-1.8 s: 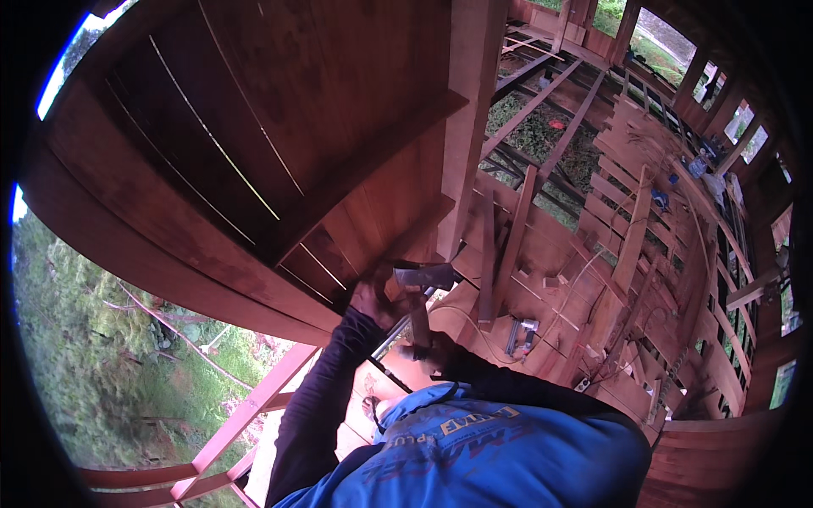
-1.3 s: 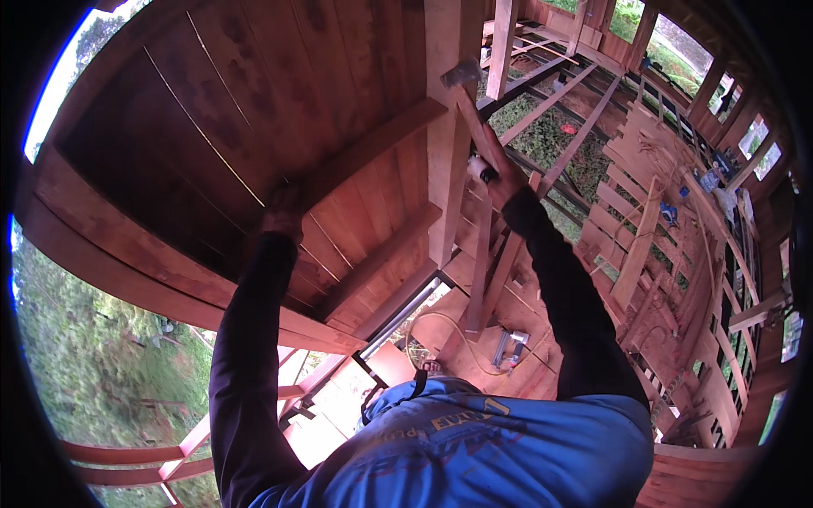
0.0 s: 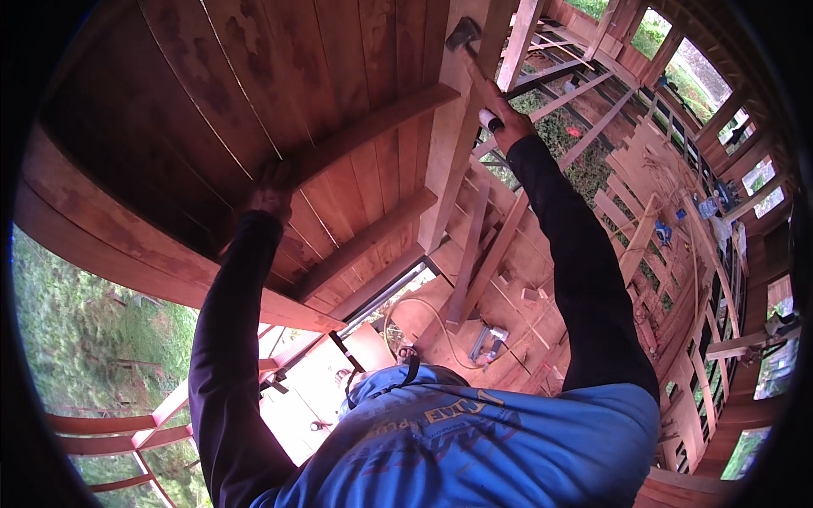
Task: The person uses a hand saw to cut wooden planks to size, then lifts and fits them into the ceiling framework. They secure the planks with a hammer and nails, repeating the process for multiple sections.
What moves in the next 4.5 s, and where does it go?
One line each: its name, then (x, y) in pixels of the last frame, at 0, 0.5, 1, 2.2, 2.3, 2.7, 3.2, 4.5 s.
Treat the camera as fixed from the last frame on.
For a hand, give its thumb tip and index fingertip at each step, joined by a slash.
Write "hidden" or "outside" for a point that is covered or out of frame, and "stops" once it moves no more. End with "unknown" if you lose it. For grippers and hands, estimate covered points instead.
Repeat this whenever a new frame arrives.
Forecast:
hatchet-style hammer with wooden handle: (475, 71) (466, 98) (467, 96) (462, 101) (464, 96) (482, 105) (447, 144) (467, 92)
right hand: (487, 118)/(491, 85) (483, 133)/(482, 99) (483, 135)/(485, 102) (485, 138)/(478, 106) (487, 135)/(482, 103) (487, 145)/(498, 116) (420, 174)/(422, 181) (476, 139)/(486, 106)

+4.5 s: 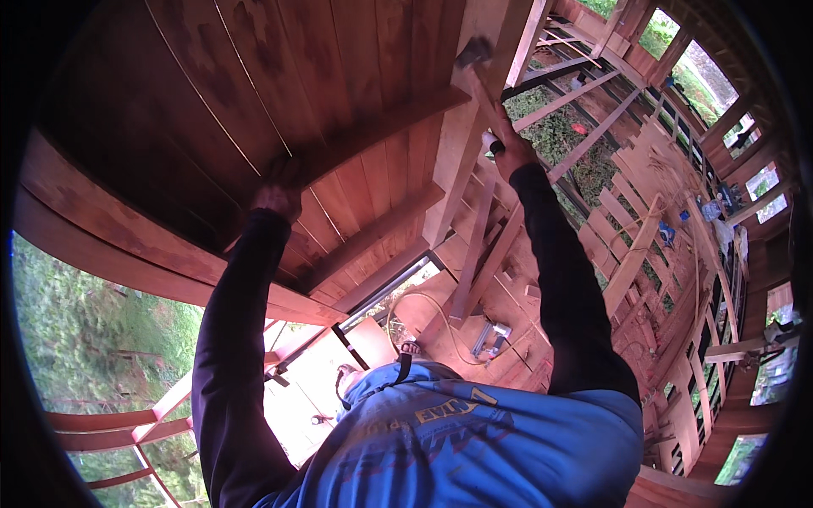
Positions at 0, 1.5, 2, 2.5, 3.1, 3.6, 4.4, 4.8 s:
hatchet-style hammer with wooden handle: (481, 89) (437, 243) (420, 153) (433, 151) (430, 153) (422, 157) (397, 369) (389, 383)
left hand: (290, 187)/(300, 167) (259, 215)/(260, 185) (247, 219)/(256, 182) (242, 222)/(251, 187) (243, 221)/(253, 184) (243, 223)/(244, 194) (298, 391)/(295, 376) (277, 368)/(274, 361)
right hand: (489, 137)/(500, 104) (427, 273)/(427, 271) (422, 154)/(418, 152) (428, 157)/(422, 156) (429, 157)/(423, 155) (423, 164)/(414, 167) (397, 366)/(391, 374) (388, 383)/(380, 388)

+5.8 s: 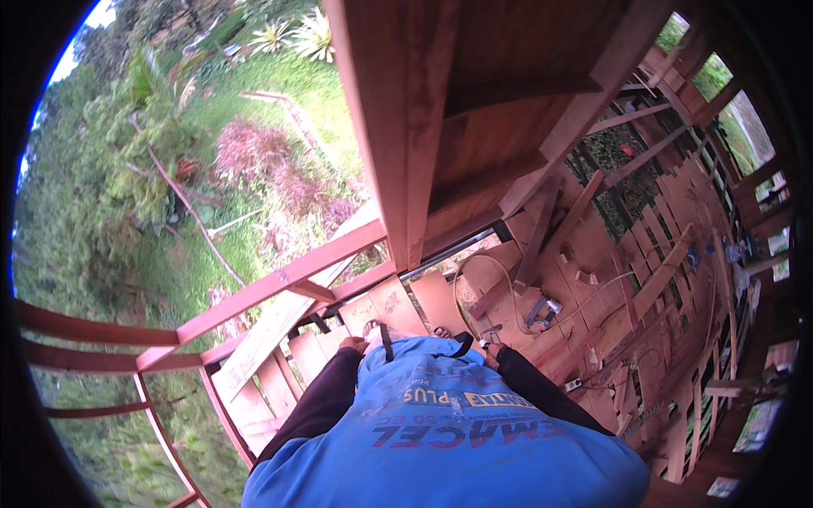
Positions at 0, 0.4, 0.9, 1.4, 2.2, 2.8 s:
hatchet-style hammer with wooden handle: (485, 340) (472, 333) (454, 349) (455, 360) (477, 371) (444, 361)
left hand: (369, 343)/(363, 341) (345, 352)/(339, 348) (308, 360)/(305, 361) (340, 287)/(338, 282) (391, 146)/(347, 109) (379, 140)/(361, 104)
right hand: (480, 341)/(484, 350) (466, 346)/(477, 351) (452, 354)/(457, 363) (449, 361)/(443, 369) (464, 372)/(459, 381) (439, 374)/(431, 376)

